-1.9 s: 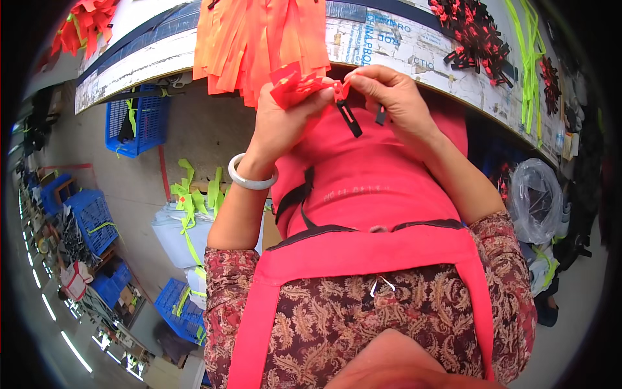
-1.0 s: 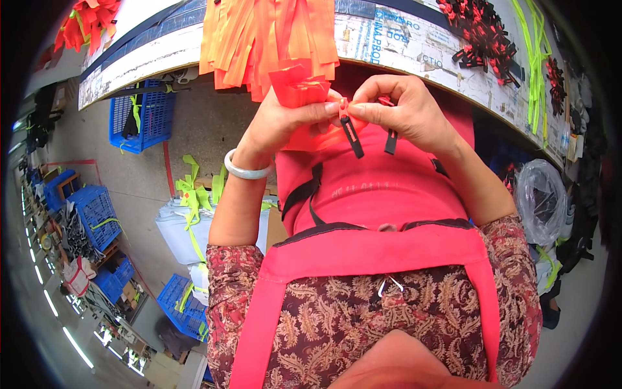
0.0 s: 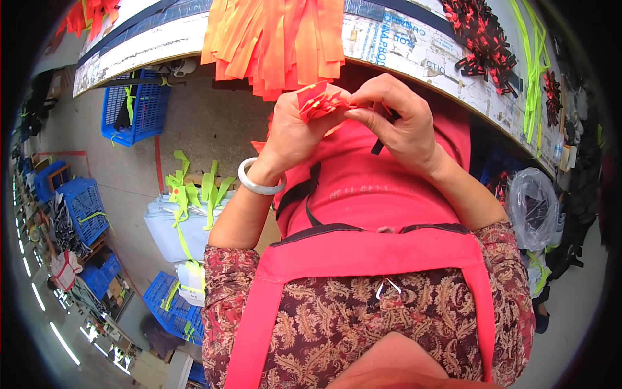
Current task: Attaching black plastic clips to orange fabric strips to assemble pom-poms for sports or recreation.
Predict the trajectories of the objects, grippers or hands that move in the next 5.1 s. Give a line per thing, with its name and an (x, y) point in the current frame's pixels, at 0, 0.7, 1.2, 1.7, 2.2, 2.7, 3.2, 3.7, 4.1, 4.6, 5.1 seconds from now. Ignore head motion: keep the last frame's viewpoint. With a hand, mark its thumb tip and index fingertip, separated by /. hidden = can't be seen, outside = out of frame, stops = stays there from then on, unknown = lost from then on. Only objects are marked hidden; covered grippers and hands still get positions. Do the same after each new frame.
bundle of orange fabric strips: (313, 105) (320, 110) (323, 112) (334, 112) (332, 113) (318, 102) (339, 107) (323, 102) (306, 95) (334, 97) (226, 97)
orange fabric strip: (345, 105) (349, 109) (350, 111) (362, 111) (364, 110) (361, 110) (364, 113) (362, 108) (356, 103) (366, 122) (299, 18)
black plastic clip: hidden hidden hidden (373, 141) (376, 140) (364, 126) (349, 133) (360, 136) (356, 131) (332, 36) outside
left hand: (348, 109)/(348, 100) (349, 118)/(351, 110) (351, 119)/(351, 115) (360, 118)/(360, 114) (356, 119)/(359, 117) (353, 111)/(353, 103) (366, 112)/(360, 108) (364, 115)/(360, 105) (353, 102)/(351, 101) (368, 103)/(364, 102) (241, 69)/(242, 68)
right hand: (353, 114)/(355, 100) (356, 116)/(359, 106) (355, 120)/(358, 110) (358, 120)/(365, 115) (362, 119)/(367, 113) (363, 116)/(365, 111) (361, 123)/(368, 119) (370, 107)/(369, 108) (363, 103)/(363, 107) (339, 138)/(336, 131) outside

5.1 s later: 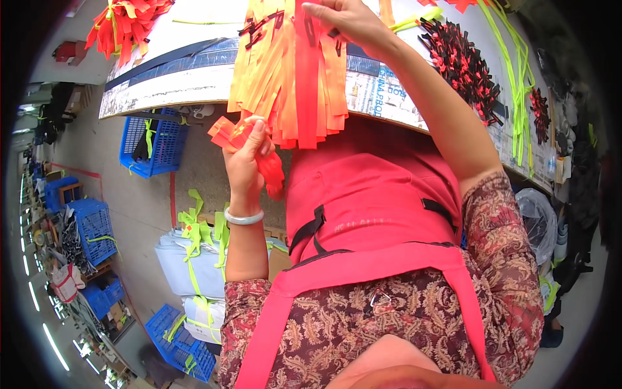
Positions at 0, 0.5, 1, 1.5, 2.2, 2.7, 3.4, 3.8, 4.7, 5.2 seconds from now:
bundle of orange fabric strips: (249, 144) (314, 146) (332, 133) (318, 124) (334, 138) (326, 136) (332, 147) (333, 148) (337, 153) (331, 148)
orange fabric strip: hidden hidden hidden (348, 122) (351, 158) (350, 147) (346, 175) (353, 170) (352, 176) (347, 176)
black plastic clip: hidden hidden hidden (366, 109) (362, 137) (359, 153) (358, 147) (368, 145) hidden hidden
black plastic clip: hidden hidden (379, 153) (387, 147) (382, 177) (379, 161) (389, 155) (408, 162) hidden hidden
left hand: (262, 122)/(262, 120) (323, 113)/(336, 117) (359, 140)/(358, 139) (339, 122)/(344, 124) (355, 143)/(353, 138) (348, 138)/(348, 140) (356, 159)/(353, 154) (357, 156)/(358, 153) (356, 160)/(358, 159) (351, 156)/(353, 154)
right hand: (306, 6)/(302, 11) (317, 198)/(312, 187) (355, 126)/(343, 109) (366, 118)/(361, 114) (362, 146)/(364, 149) (362, 136)/(354, 139) (376, 121)/(379, 141) (376, 123)/(366, 130) (366, 158)/(360, 149) (361, 161)/(354, 149)

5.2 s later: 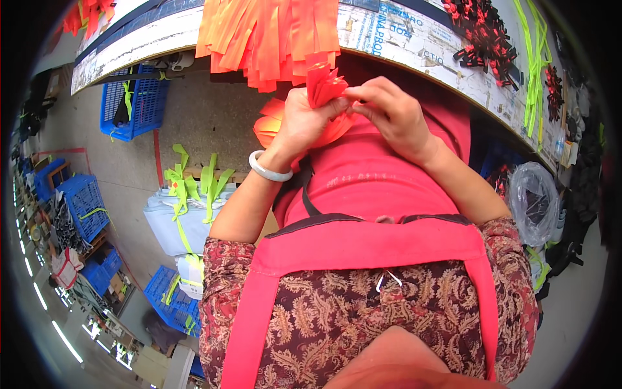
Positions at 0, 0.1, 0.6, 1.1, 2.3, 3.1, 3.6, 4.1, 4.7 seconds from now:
bundle of orange fabric strips: (323, 90) (316, 89) (291, 79) (291, 85) (293, 83) (300, 78) (317, 93) (308, 91) (314, 93)
orange fabric strip: (342, 124) (349, 104) (349, 86) (342, 102) (345, 106) (348, 110) (342, 92) stops
black plastic clip: hidden hidden (337, 117) (335, 126) (341, 121) (339, 123) (352, 117) (349, 121) (349, 124)
black plastic clip: hidden hidden (399, 122) (399, 145) (394, 143) (390, 141) hidden hidden hidden
left hand: (347, 101)/(350, 98) (342, 94)/(345, 89) (331, 87)/(331, 80) (328, 93)/(332, 90) (331, 90)/(333, 88) (333, 90)/(334, 90) (341, 99)/(340, 87) (339, 98)/(340, 87) (340, 100)/(342, 94)
right hand: (360, 107)/(352, 93) (358, 133)/(352, 121) (366, 69)/(358, 73) (351, 104)/(348, 101) (352, 98)/(353, 100) (351, 95)/(350, 98) (346, 101)/(344, 87) (343, 103)/(345, 91) (344, 104)/(346, 93)

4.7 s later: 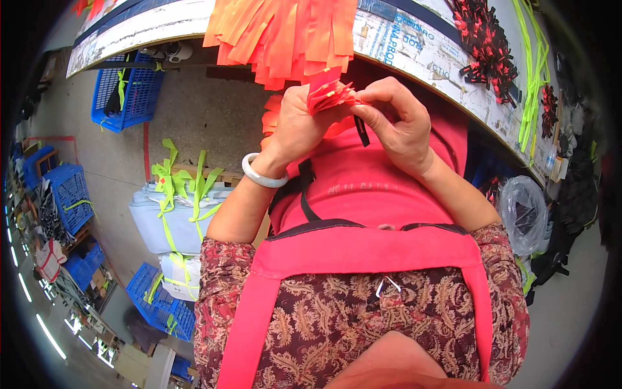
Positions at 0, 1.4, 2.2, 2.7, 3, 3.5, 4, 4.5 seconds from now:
bundle of orange fabric strips: (326, 95) (369, 112) (378, 78) (363, 61) (240, 76) (306, 75) (310, 82) (322, 76)
orange fabric strip: (356, 101) (400, 120) (405, 117) (393, 89) (311, 12) hidden hidden hidden
black plastic clip: (362, 130) (404, 98) (398, 97) (356, 37) (323, 0) outside stops
orange fabric strip: hidden hidden hidden hidden hidden hidden (343, 80) (337, 108)
black plastic clip: hidden (417, 130) (425, 127) hidden hidden hidden hidden (404, 127)
left hand: (351, 105)/(353, 99) (393, 86)/(398, 89) (408, 78)/(407, 77) (395, 72)/(396, 66) (269, 57)/(273, 52) (341, 82)/(340, 76) (330, 74)/(347, 76) (345, 82)/(347, 74)
right hand: (356, 110)/(359, 99) (407, 77)/(403, 85) (418, 81)/(413, 89) (364, 119)/(358, 108) outside (339, 69)/(332, 56) (370, 73)/(364, 72) (366, 76)/(359, 68)

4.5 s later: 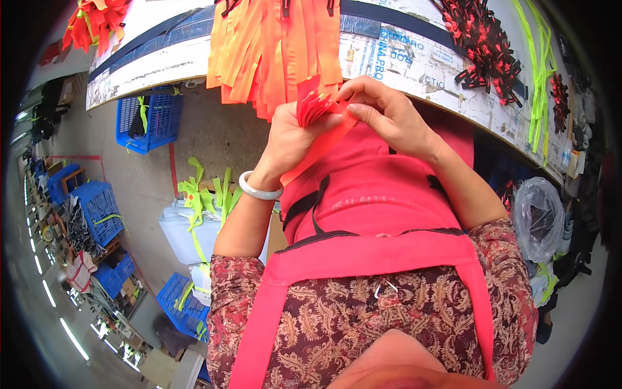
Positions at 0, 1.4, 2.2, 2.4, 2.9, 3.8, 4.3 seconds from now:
bundle of orange fabric strips: (312, 109) (312, 114) (325, 118) (331, 120) (310, 118) (304, 126) (307, 120)
orange fabric strip: (328, 138) (341, 131) (347, 117) (347, 121) (344, 121) (340, 138) (340, 132)
black plastic clip: (393, 150) (362, 109) (372, 135) (373, 138) (357, 140) (349, 160) (348, 154)
left hand: (333, 113)/(335, 103) (338, 115)/(343, 114) (346, 121)/(349, 125) (351, 126)/(351, 130) (339, 123)/(341, 121) (336, 138)/(337, 134) (336, 130)/(338, 132)
right hand: (351, 104)/(344, 97) (368, 110)/(358, 102) (361, 108)/(354, 113) (355, 115)/(355, 117) (357, 123)/(351, 125) (354, 137)/(351, 137) (351, 134)/(349, 134)

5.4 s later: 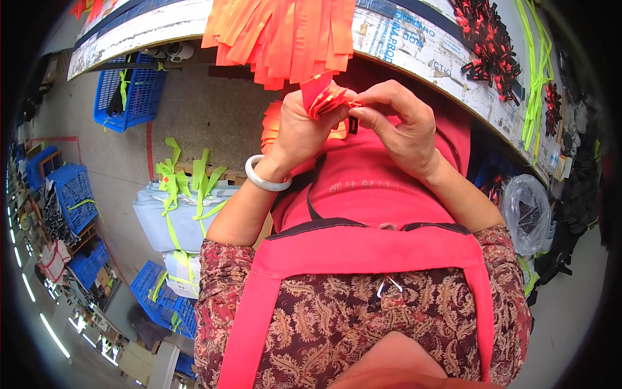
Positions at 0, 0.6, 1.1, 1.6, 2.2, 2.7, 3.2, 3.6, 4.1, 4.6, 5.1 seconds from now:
bundle of orange fabric strips: (321, 100) (333, 99) (339, 105) (338, 83) (368, 114) (365, 75) (271, 55) (270, 89) (329, 106) (334, 100) (340, 101)
orange fabric strip: (352, 103) (354, 102) (359, 107) (366, 133) (400, 114) (412, 127) (364, 34) (314, 1) stops
black plastic clip: (353, 124) (357, 129) (356, 132) (376, 112) (398, 92) (408, 108) (354, 89) hidden hidden hidden hidden
left hand: (355, 107)/(356, 100) (352, 109)/(355, 103) (358, 114)/(362, 109) (371, 93)/(373, 91) (389, 74)/(398, 72) (399, 81)/(400, 78) (309, 38)/(314, 35) (306, 90)/(306, 81) (357, 138)/(357, 125) (363, 128)/(360, 122) (361, 120)/(362, 119)
right hand: (357, 115)/(361, 102) (359, 114)/(362, 103) (363, 116)/(365, 107) (384, 90)/(381, 93) (401, 68)/(405, 71) (409, 87)/(406, 88) (346, 66)/(342, 63) (313, 22)/(306, 12) (351, 104)/(351, 95) (361, 104)/(361, 91) (368, 97)/(365, 91)

